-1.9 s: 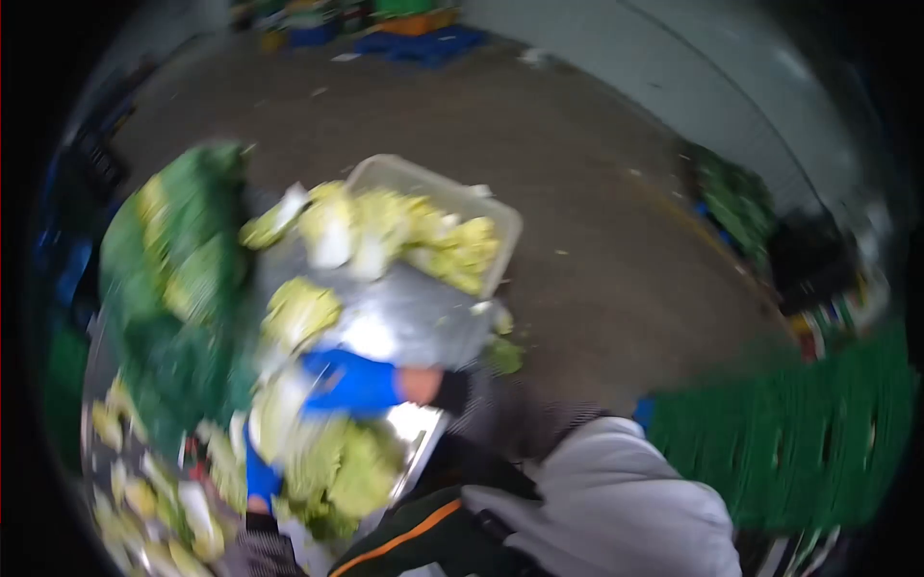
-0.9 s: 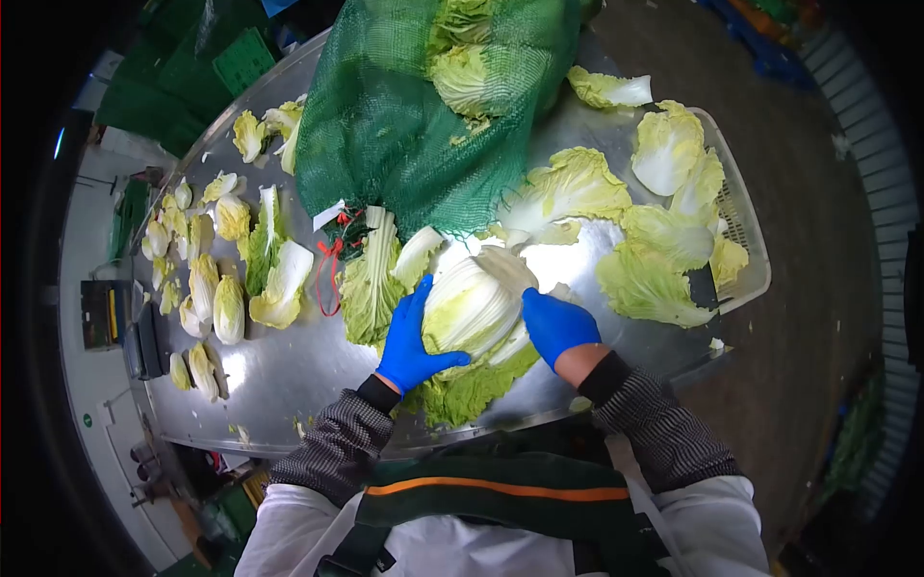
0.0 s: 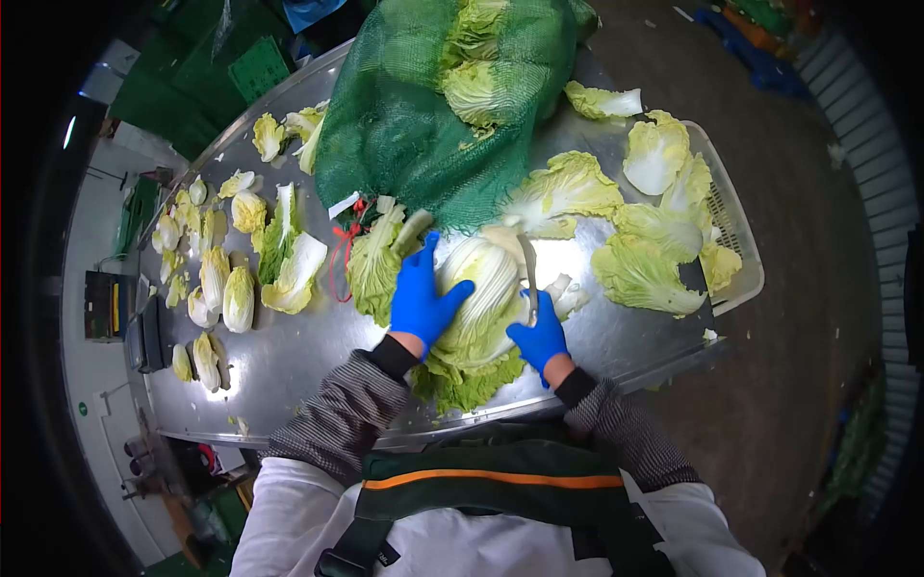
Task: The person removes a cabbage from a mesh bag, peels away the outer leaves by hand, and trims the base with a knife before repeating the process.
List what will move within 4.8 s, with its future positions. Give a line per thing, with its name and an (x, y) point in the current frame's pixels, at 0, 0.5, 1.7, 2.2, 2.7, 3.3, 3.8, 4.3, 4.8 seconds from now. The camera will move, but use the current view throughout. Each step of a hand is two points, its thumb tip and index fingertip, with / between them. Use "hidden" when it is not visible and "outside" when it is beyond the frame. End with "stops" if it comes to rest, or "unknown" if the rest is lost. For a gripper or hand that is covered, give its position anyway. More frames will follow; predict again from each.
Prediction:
pale napa cabbage: (474, 296) (437, 276) (452, 316) (452, 335) (450, 340) (457, 342) (448, 318) (459, 323) (457, 302)
small knife: (531, 274) (538, 254) (483, 272) (537, 263) hidden hidden (453, 260) (476, 274) (488, 262)
left hand: (478, 289)/(433, 236) (393, 263)/(431, 255) (396, 326)/(428, 300) (381, 346)/(424, 325) (453, 362)/(420, 312) (453, 365)/(420, 313) (379, 334)/(394, 278) (410, 338)/(413, 293) (373, 292)/(429, 278)
right hand: (507, 327)/(524, 293) (531, 311)/(553, 257) (472, 348)/(491, 275) (529, 305)/(540, 274) (507, 339)/(511, 334) (504, 318)/(505, 315) (445, 337)/(462, 262) (477, 330)/(480, 279) (473, 331)/(484, 275)

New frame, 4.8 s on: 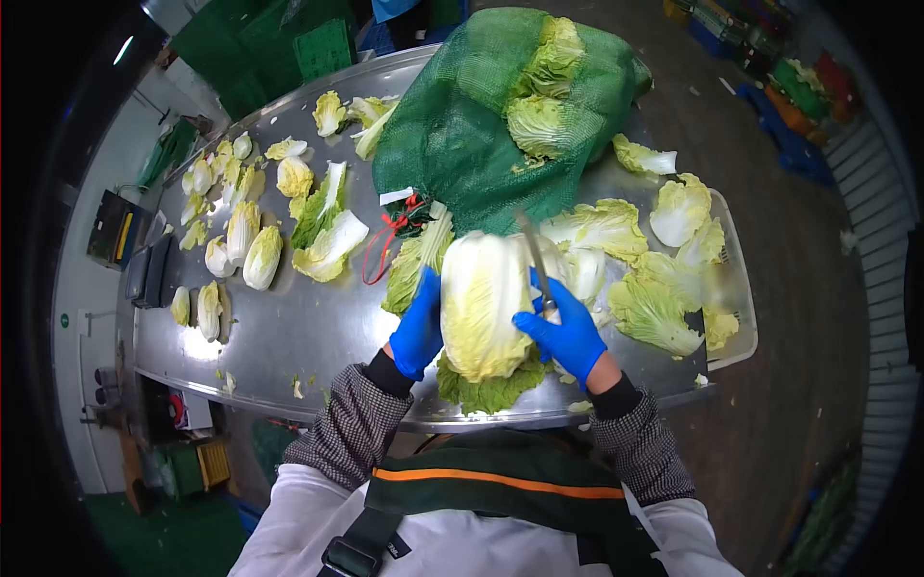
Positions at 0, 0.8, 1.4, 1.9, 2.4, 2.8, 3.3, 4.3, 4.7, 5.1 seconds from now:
pale napa cabbage: (484, 306) (470, 321) (471, 339) (444, 299) (216, 304) stops
large leafy napa cabbage: (553, 59) (553, 59) (553, 59) (553, 59) (553, 59) (553, 59) (557, 50) (603, 107) (487, 274) (492, 293)
small knife: (537, 264) (530, 267) (517, 278) (443, 259) (390, 311) (534, 242) (705, 169) (624, 226) (581, 256) (544, 287)
broad yellow-green cabbage leaf: (599, 229) (599, 229) (599, 229) (599, 229) (599, 229) (637, 184) hidden hidden hidden hidden
light green cabbage leaf: (653, 313) (653, 313) (653, 313) (653, 313) (653, 313) (692, 267) hidden hidden hidden hidden
ribbed green cabbage leaf: (414, 260) (414, 260) (414, 260) (421, 263) (426, 266) (528, 258) hidden hidden hidden hidden
frilly dark green cabbage leaf: (488, 389) (488, 389) (488, 389) (488, 389) (488, 389) (575, 374) (727, 133) hidden hidden hidden
left hand: (431, 267)/(477, 270) (425, 280)/(475, 283) (428, 310)/(467, 308) (360, 320)/(370, 277) (234, 302)/(258, 294) (487, 142)/(496, 137) (547, 51)/(534, 41) (605, 83)/(593, 74) (471, 311)/(469, 246) (471, 337)/(464, 267)
right hand: (516, 318)/(529, 277) (517, 318)/(521, 290) (511, 333)/(522, 284) (424, 309)/(440, 283) (407, 351)/(401, 301) (578, 321)/(579, 288) (687, 172)/(682, 169) (631, 121)/(621, 124) (574, 289)/(573, 283) (553, 318)/(555, 311)

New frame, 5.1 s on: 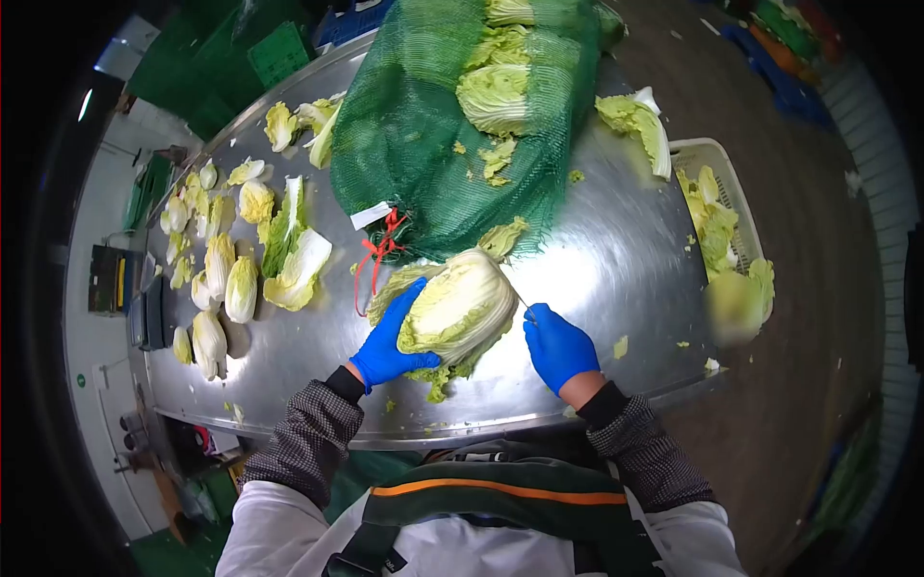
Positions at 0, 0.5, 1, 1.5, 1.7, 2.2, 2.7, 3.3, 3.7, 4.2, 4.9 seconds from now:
large leafy napa cabbage: (459, 307) (463, 320) (468, 332) (470, 316) (462, 314) (475, 322) (478, 326) (482, 326) (468, 324) (488, 321) (478, 323)
small knife: (515, 293) (523, 301) (530, 310) (536, 298) (512, 280) (533, 284) (539, 286) (533, 286) (535, 290) (544, 287) (507, 305)
left hand: (440, 361)/(422, 284) (454, 378)/(430, 306) (472, 338)/(462, 300) (453, 301)/(446, 282) (398, 296)/(400, 290) (485, 314)/(465, 280) (491, 318)/(475, 285) (505, 332)/(472, 277) (476, 309)/(466, 276) (508, 349)/(476, 267) (473, 350)/(455, 296)
right hand: (529, 328)/(532, 319) (519, 303)/(524, 299) (500, 336)/(529, 323) (527, 339)/(545, 314) (493, 317)/(518, 289) (508, 325)/(531, 298) (516, 331)/(531, 299) (525, 334)/(533, 297) (531, 322)/(529, 292) (529, 325)/(532, 307) (536, 339)/(537, 333)

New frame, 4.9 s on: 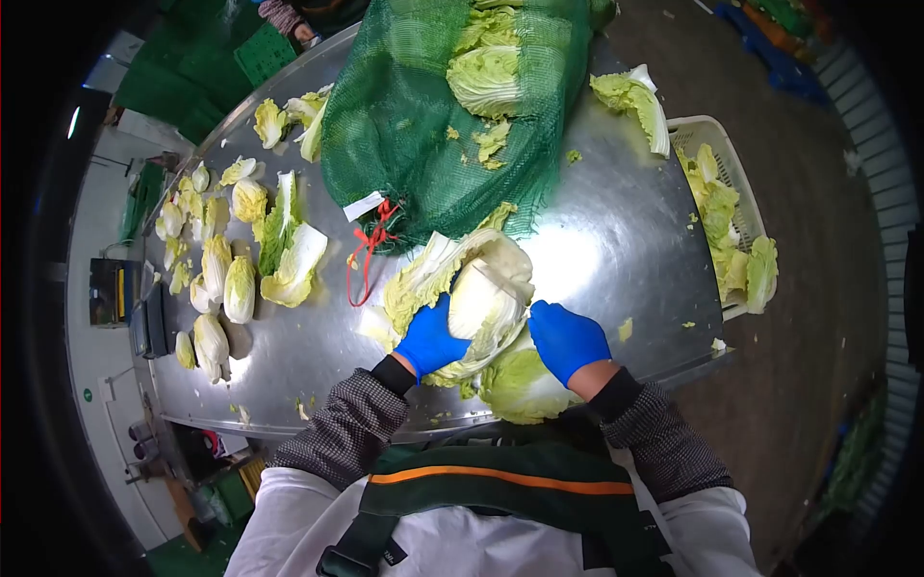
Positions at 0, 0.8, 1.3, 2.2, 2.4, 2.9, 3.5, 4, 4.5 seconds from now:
large leafy napa cabbage: (479, 310) (477, 315) (471, 308) (480, 319) (481, 324) (457, 365) (440, 361) (431, 340) (441, 374)
small knife: (508, 290) (529, 273) (524, 291) hidden hidden (569, 274) (491, 278) (472, 279) (550, 242)
left hand: (476, 338)/(455, 283) (490, 328)/(464, 262) (470, 283)/(458, 257) (450, 307)/(473, 282) (473, 322)/(460, 266) (411, 359)/(444, 315) (373, 329)/(424, 311) (417, 353)/(418, 281) (400, 362)/(435, 319)
right hand: (540, 324)/(541, 317) (520, 318)/(531, 291) (489, 320)/(534, 272) (570, 303)/(603, 254) (501, 336)/(533, 264) (560, 296)/(571, 263) (500, 337)/(504, 278) (473, 361)/(489, 288) (542, 297)/(542, 250)

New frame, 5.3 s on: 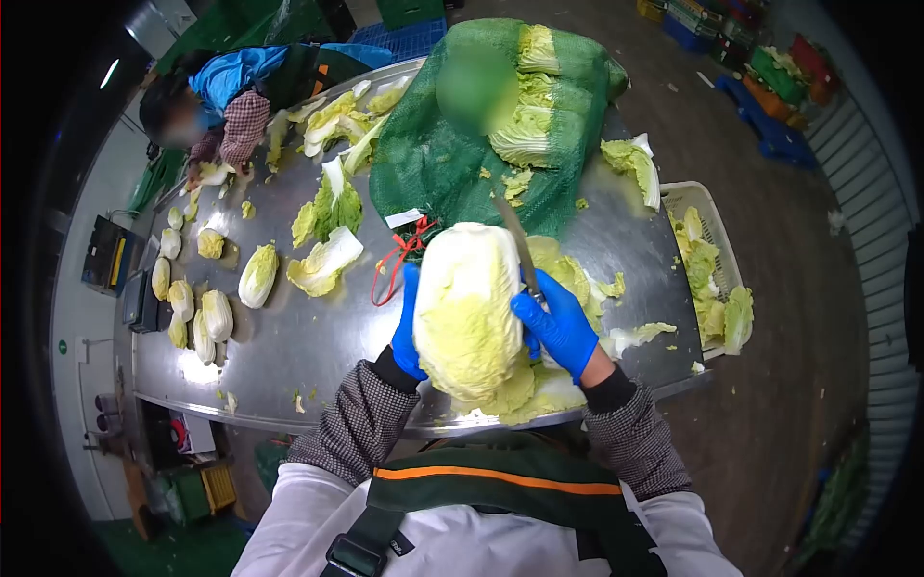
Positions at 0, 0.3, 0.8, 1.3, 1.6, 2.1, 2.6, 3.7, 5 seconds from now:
large leafy napa cabbage: (468, 310) (479, 314) (484, 314) (474, 338) (478, 330) (484, 356) (456, 328) (380, 367) (227, 314)
small knife: (521, 252) (524, 252) (532, 255) (517, 265) (526, 264) (562, 253) (493, 275) (381, 313) hidden
green mesh bag: (488, 137) (488, 137) (488, 137) (488, 137) (488, 137) (488, 137) (488, 137) (488, 137) (465, 143)
left hand: (408, 265)/(473, 257) (449, 293)/(469, 271) (436, 270)/(472, 263) (425, 300)/(469, 302) (453, 314)/(472, 281) (462, 309)/(495, 309) (421, 299)/(453, 290) (313, 327)/(390, 326) (435, 186)/(408, 175)
right hand: (513, 304)/(513, 273) (523, 305)/(527, 273) (510, 315)/(521, 273) (512, 327)/(521, 284) (520, 327)/(540, 272) (547, 312)/(548, 278) (480, 329)/(491, 291) (417, 333)/(410, 320) (622, 223)/(626, 200)

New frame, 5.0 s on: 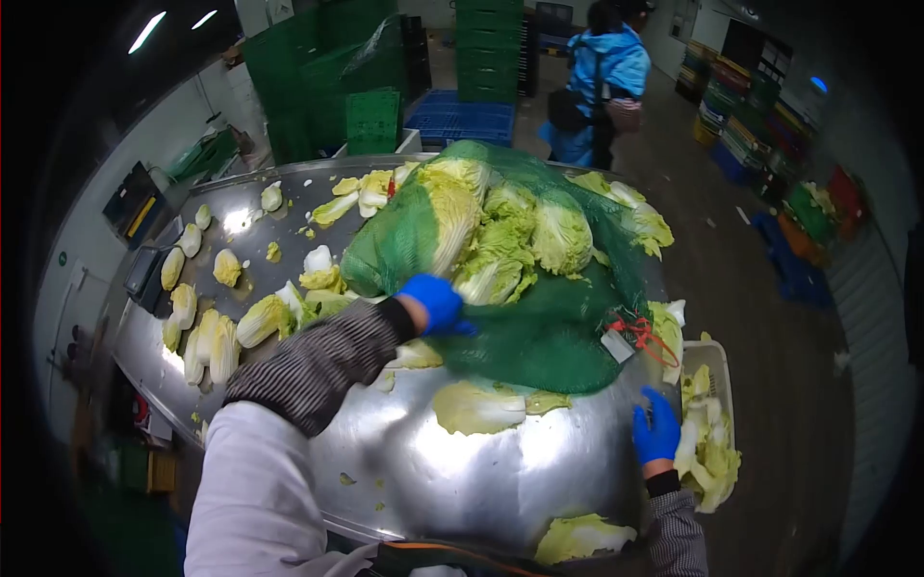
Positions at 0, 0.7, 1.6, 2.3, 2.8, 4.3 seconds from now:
yellowish napa cabbage: (449, 212) (423, 217) (485, 475) (510, 474) (493, 487) (496, 523)
small knife: hidden (473, 186) (547, 451) hidden hidden (542, 449)
green mesh bag: (505, 274) (485, 285) stops
left hand: (467, 338)/(443, 313) (377, 255)/(422, 284) (505, 483)/(504, 403) (498, 489)/(480, 422) (494, 496)/(479, 431) (525, 494)/(535, 454)
right hand: (637, 411)/(648, 389) (454, 196)/(471, 205) (538, 482)/(542, 473) (526, 487)/(528, 483) (525, 487)/(529, 482) (530, 474)/(534, 471)

